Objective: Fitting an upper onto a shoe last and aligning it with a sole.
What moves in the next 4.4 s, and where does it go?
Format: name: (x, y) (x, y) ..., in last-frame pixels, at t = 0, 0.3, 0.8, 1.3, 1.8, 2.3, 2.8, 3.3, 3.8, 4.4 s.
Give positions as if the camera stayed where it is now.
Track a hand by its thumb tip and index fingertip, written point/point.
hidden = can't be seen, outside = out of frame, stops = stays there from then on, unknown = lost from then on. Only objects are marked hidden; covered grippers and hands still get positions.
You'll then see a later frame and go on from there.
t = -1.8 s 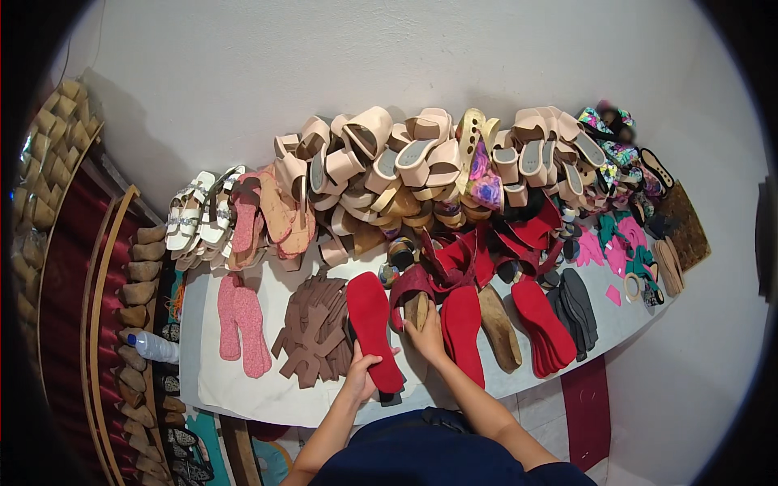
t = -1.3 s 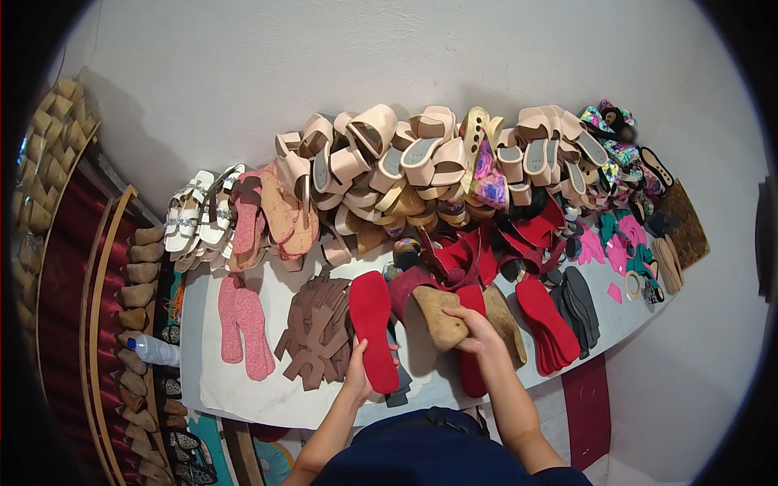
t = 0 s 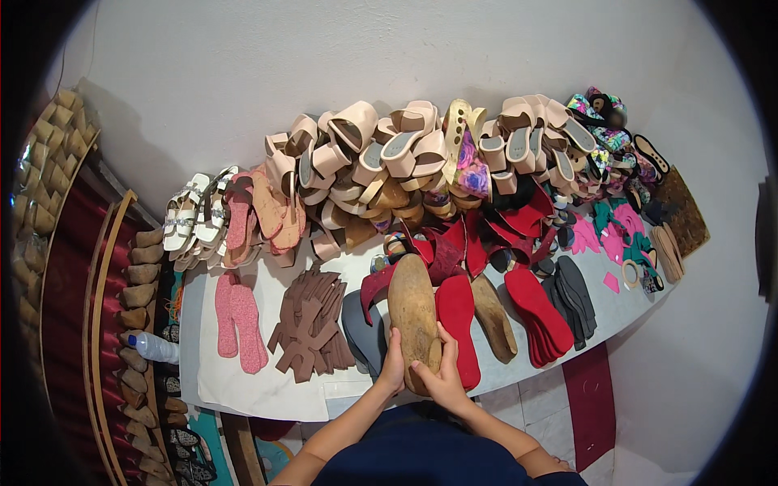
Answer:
wooden shoe last: (413, 322) (417, 335) (422, 344) (404, 332) (344, 347) (360, 346) (394, 353) (406, 356) (404, 354) (405, 344)
maroon patterned shoe upper: (376, 284) (376, 284) (376, 284) (376, 284) (356, 279) (388, 249) (378, 300) (385, 306) (399, 302) (413, 298)
left hand: (393, 329)/(411, 321) (392, 334)/(430, 340) (401, 337)/(437, 346) (384, 336)/(417, 344) (324, 356)/(360, 359) (339, 355)/(374, 361) (384, 356)/(399, 350) (399, 361)/(407, 340) (390, 355)/(414, 350) (383, 349)/(418, 355)
right hand: (414, 364)/(439, 327) (463, 298)/(451, 290) (440, 286)/(424, 282) (416, 274)/(406, 271) (387, 294)/(379, 271) (429, 257)/(422, 251) (419, 287)/(407, 275) (435, 301)/(431, 276) (451, 288)/(457, 264) (454, 291)/(438, 286)

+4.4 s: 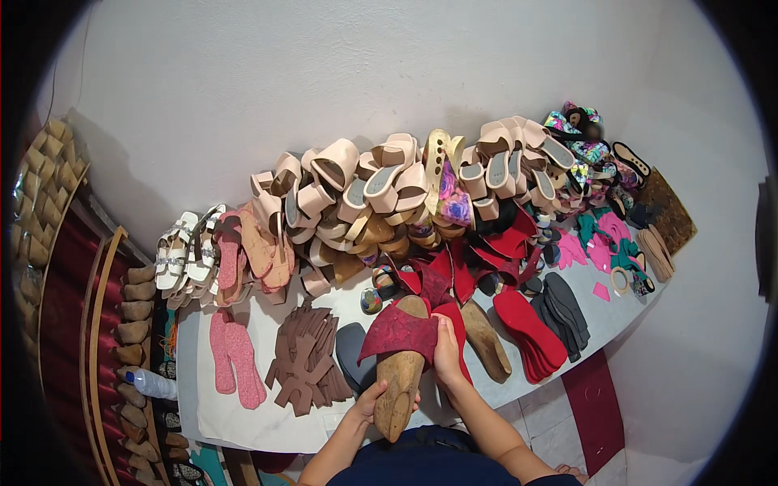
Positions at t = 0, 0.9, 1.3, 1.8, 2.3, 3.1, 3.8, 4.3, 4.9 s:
left hand: (379, 380)/(414, 382) (378, 373)/(416, 376) (376, 369)/(416, 374) (371, 368)/(415, 372) (375, 369)/(418, 372) (376, 378)/(418, 379) (376, 376)/(414, 379) (370, 371)/(415, 378) (367, 364)/(412, 369)
right hand: (444, 319)/(428, 316) (438, 310)/(416, 302) (437, 306)/(415, 298) (439, 310)/(421, 306) (441, 311)/(426, 304) (440, 316)/(423, 316) (437, 313)/(425, 334) stops

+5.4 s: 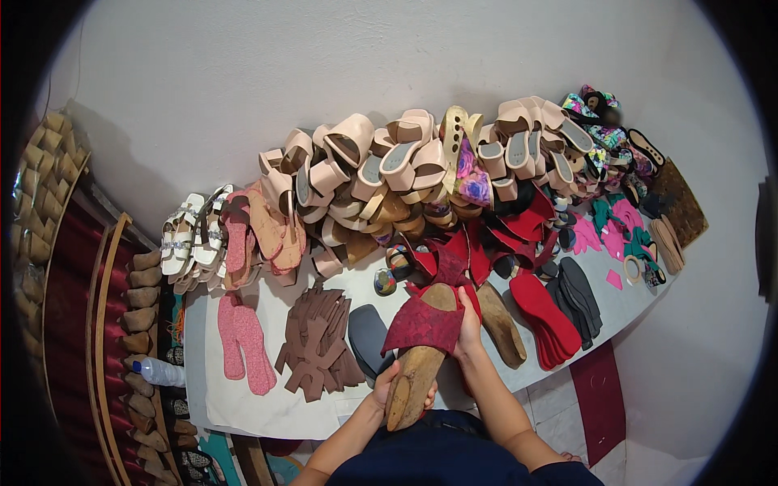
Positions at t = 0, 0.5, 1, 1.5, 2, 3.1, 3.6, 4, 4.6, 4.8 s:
wooden shoe last: (418, 364) (413, 359) (425, 363) (419, 368) (429, 364) (434, 366) (412, 342) (407, 328) (408, 338) (408, 337)
maroon patterned shoe upper: (425, 327) (427, 321) (436, 328) (430, 328) (431, 325) (452, 338) (419, 300) (394, 291) (391, 306) (391, 302)
left hand: (390, 360)/(437, 369) (394, 349)/(433, 366) (403, 357)/(442, 370) (407, 357)/(431, 364) (428, 358)/(433, 345) (421, 361)/(444, 378) (394, 340)/(429, 350) (393, 335)/(417, 330) (392, 368)/(406, 359) (364, 323)/(378, 315)
right hand: (463, 288)/(440, 290) (474, 275)/(438, 266) (477, 278)/(445, 272) (456, 280)/(447, 267) (413, 302)/(422, 293) (418, 320)/(431, 317) (463, 267)/(455, 256) (413, 360)/(423, 315) (420, 385)/(424, 319) (417, 382)/(422, 317)

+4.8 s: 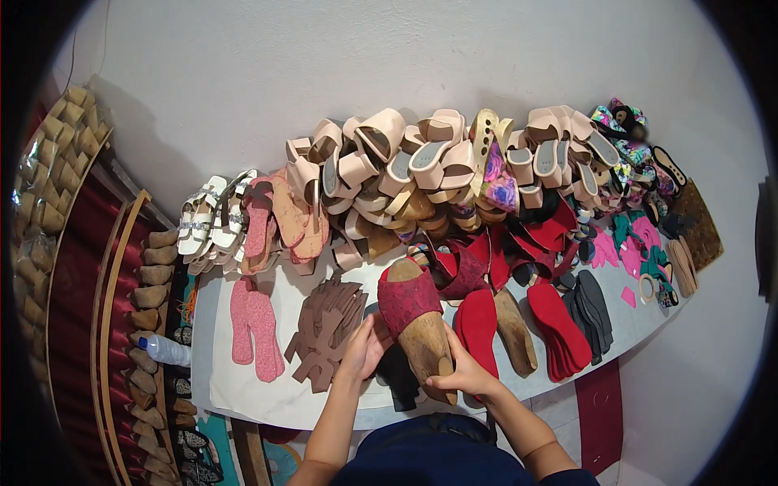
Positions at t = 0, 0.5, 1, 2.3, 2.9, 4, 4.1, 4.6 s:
wooden shoe last: (423, 337) (428, 336) (429, 338) (420, 339) (418, 346) (410, 355) stops
maroon patterned shoe upper: (408, 300) (413, 300) (411, 302) (411, 299) (408, 307) (398, 321) stops
left hand: (379, 319)/(393, 312) (382, 307)/(395, 300) (379, 308)/(378, 306) (373, 305)/(394, 296) (387, 309)/(413, 303) (369, 298)/(414, 289) stops

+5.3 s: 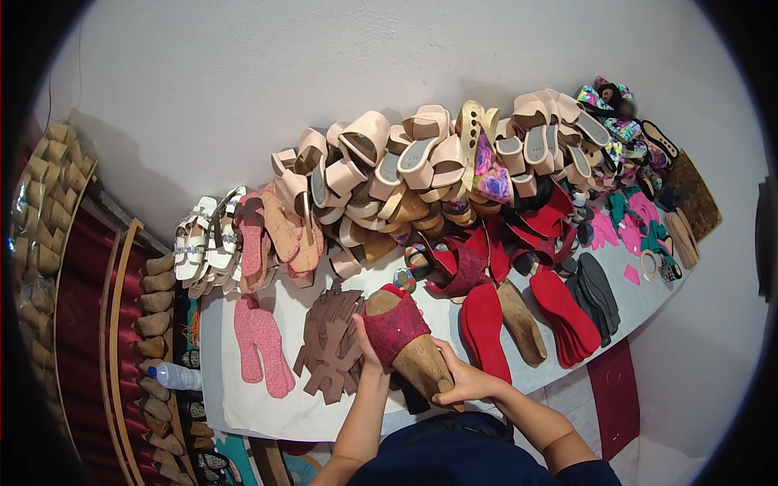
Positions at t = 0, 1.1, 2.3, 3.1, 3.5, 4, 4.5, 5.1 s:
red insole: (395, 292) (401, 279) hidden (364, 323) (400, 338) (430, 330) (430, 346) (433, 360)
wooden shoe last: (417, 355) (417, 339) (414, 337) (440, 322) (433, 319) hidden hidden hidden
maroon patterned shoe upper: (395, 327) (400, 307) (393, 307) (334, 289) (378, 300) (420, 294) (419, 306) (423, 324)
left hand: (346, 315)/(398, 294) (369, 299)/(395, 289) (359, 302)/(397, 290) (299, 291)/(335, 270) (334, 294)/(389, 273) (365, 294)/(413, 278) (417, 328)/(410, 312) (418, 338)/(407, 313)
right hand: (434, 400)/(430, 336) (430, 378)/(430, 322) (429, 370)/(433, 324) (451, 351)/(462, 329) (443, 353)/(454, 335) (438, 336)/(437, 341) (437, 335)/(455, 338) (448, 334)/(454, 311)

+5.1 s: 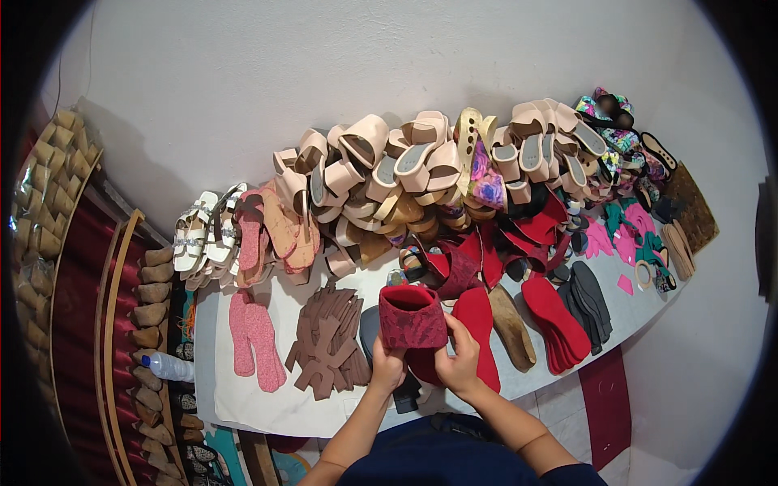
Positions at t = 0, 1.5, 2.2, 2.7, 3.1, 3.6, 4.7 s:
red insole: (421, 360) (430, 339) (432, 340) stops
maroon patterned shoe upper: (412, 324) (427, 300) (427, 300) (432, 303) (437, 295) (442, 290) (437, 298)
left hand: (406, 338)/(397, 313) (419, 326)/(420, 309) (419, 326)/(419, 307) (424, 326)/(421, 307) (420, 325)/(419, 325) (418, 326)/(411, 332) (416, 343)/(421, 334)
right hand: (436, 335)/(442, 312) (451, 313)/(451, 289) (448, 318)/(447, 294) (444, 321)/(444, 304) (449, 312)/(448, 299) (450, 314)/(443, 314) (447, 319)/(445, 327)

